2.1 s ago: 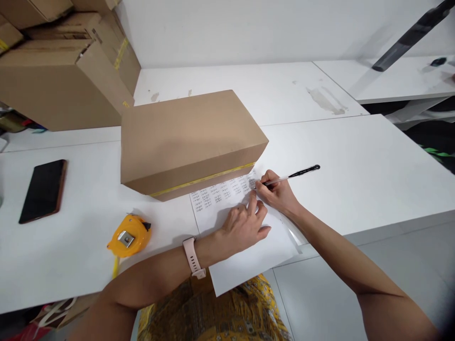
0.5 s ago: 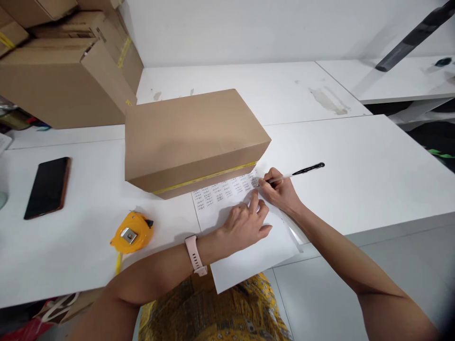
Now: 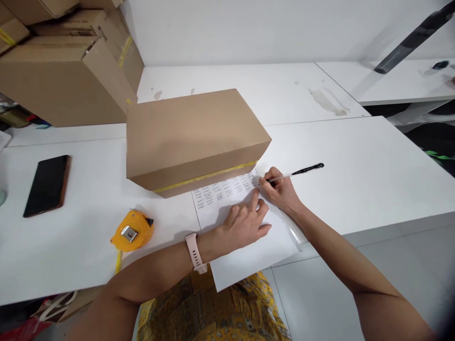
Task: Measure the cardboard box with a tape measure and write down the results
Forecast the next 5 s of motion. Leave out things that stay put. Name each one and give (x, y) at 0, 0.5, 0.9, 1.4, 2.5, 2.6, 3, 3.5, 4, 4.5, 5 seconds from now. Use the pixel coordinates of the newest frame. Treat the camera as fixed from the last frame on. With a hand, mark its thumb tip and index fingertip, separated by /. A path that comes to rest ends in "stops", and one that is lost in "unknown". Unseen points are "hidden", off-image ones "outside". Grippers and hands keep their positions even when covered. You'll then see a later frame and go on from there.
black and clear pen: (292, 174) (293, 174) (293, 173) (292, 173) (293, 172) (293, 172) (295, 172) (295, 172) (295, 171) (288, 180) (274, 183)
left hand: (267, 224)/(259, 203) (267, 224)/(259, 203) (267, 224)/(259, 203) (268, 224)/(259, 203) (267, 224)/(259, 203) (267, 224)/(259, 203) (268, 224)/(259, 202) (268, 224)/(259, 202) (268, 225)/(260, 203) (267, 224)/(260, 204) (156, 231)/(141, 215)

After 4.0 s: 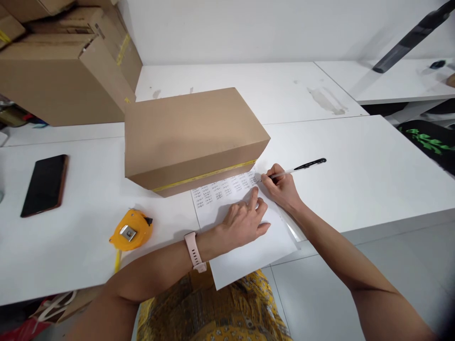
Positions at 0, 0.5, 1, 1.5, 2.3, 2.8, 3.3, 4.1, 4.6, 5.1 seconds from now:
yellow tape measure: (131, 230) (131, 230) (138, 227) (157, 241) (190, 241) (34, 155) (75, 142) (79, 136) (65, 130) (224, 212)
black and clear pen: (294, 170) (289, 182) (277, 195) stops
left hand: (267, 223)/(259, 202) (266, 223)/(259, 202) (155, 230)/(140, 214) (149, 253)/(149, 224) (168, 265)/(187, 216) outside/(47, 142) (38, 116)/(80, 138) (49, 109)/(86, 134) (4, 113)/(68, 128) (217, 274)/(226, 223)
right hand: (261, 177)/(269, 181) (283, 167)/(273, 162) (290, 166)/(283, 152) (300, 178)/(292, 166) (189, 252)/(215, 243) (257, 83)/(266, 96) (229, 107)/(234, 121) (225, 110)/(227, 124) (234, 94)/(244, 112) (169, 84)/(194, 95)

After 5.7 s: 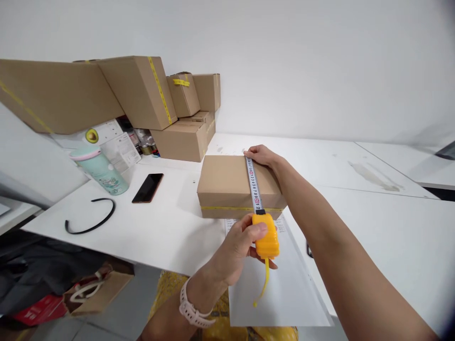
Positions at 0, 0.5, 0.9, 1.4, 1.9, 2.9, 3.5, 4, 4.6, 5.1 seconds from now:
brown cardboard box with yellow tape: (240, 187) (240, 187) (252, 182) (252, 177) (250, 177) (251, 180) (253, 184) (260, 176) (270, 164) (270, 164)
yellow tape measure: (265, 235) (194, 229) (188, 198) (258, 270) (276, 281) (264, 275) (254, 295) (250, 295) (249, 294) (246, 292)
white paper sheet with handwritten notes: (274, 275) (274, 275) (274, 275) (274, 275) (274, 275) (274, 275) (274, 275) (274, 275) (273, 256) (271, 255)
left hand: (270, 226)/(271, 228) (205, 233)/(198, 208) (193, 195)/(196, 180) (267, 283)/(259, 241) (285, 295)/(274, 254) (274, 302)/(263, 260) outside/(261, 278) outside/(263, 278) outside/(260, 283) (261, 340)/(259, 279)
right hand: (243, 155)/(252, 158) (295, 154)/(282, 161) (282, 156)/(283, 162) (281, 151)/(273, 155) (278, 152)/(262, 147) (275, 155)/(265, 149) (270, 163)/(274, 160) (275, 185)/(279, 176) (238, 209)/(230, 207) (239, 206)/(229, 202)

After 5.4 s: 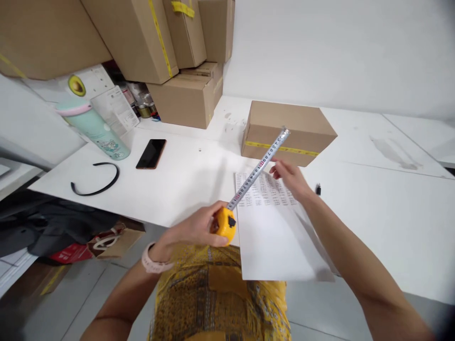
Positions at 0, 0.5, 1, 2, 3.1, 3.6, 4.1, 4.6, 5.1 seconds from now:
brown cardboard box with yellow tape: (286, 133) (286, 133) (286, 133) (286, 133) (299, 128) (279, 151) stops
yellow tape measure: (226, 224) (235, 232) (224, 192) (213, 157) stops
black and clear pen: (318, 190) (318, 190) (316, 207) (333, 187) hidden (339, 204) (319, 227) (281, 203) (274, 200)
left hand: (232, 249)/(233, 225) (238, 251)/(247, 201) (230, 201)/(229, 170) (245, 169)/(239, 147) (263, 128)/(263, 114) (241, 187)/(230, 159) (258, 254)/(256, 215) (239, 257)/(250, 216) (236, 247)/(248, 215)
right hand: (276, 161)/(268, 160) (294, 205)/(288, 204) (319, 181)/(323, 187) (324, 186)/(319, 182) unknown

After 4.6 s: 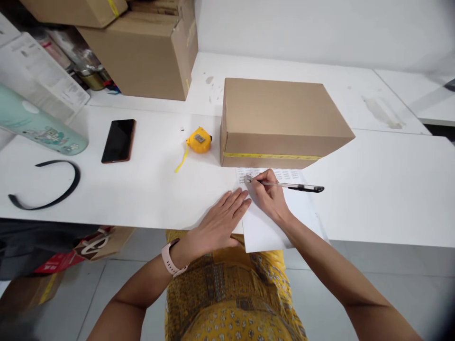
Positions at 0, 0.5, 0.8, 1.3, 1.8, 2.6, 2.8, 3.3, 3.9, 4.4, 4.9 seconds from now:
black and clear pen: (287, 185) (280, 183) (280, 184) (278, 184) (279, 184) stops
left hand: (243, 243)/(251, 201) (238, 233)/(248, 200) (240, 234)/(249, 200) stops

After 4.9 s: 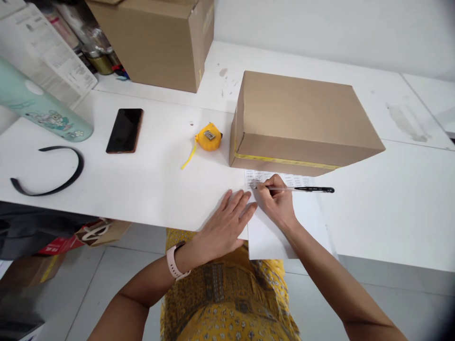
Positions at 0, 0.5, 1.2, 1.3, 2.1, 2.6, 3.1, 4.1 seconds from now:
yellow tape measure: (209, 137) (209, 137) (209, 137) (209, 137) (209, 137) (209, 137) (212, 139) (254, 71)
black and clear pen: (294, 189) (294, 188) (295, 187) (298, 188) (296, 187) (359, 209) (339, 200) (361, 210)
left hand: (245, 239)/(255, 205) (245, 239)/(255, 205) (245, 240)/(255, 205) (245, 240)/(255, 205) (245, 240)/(255, 205) (234, 224)/(246, 198) (221, 150)/(213, 129) (267, 42)/(265, 67)
right hand: (259, 186)/(265, 191) (258, 187)/(266, 191) (260, 186)/(267, 191) (261, 186)/(267, 191) (261, 186)/(269, 191) (350, 191)/(344, 181) (356, 195)/(351, 178) outside/(431, 92)

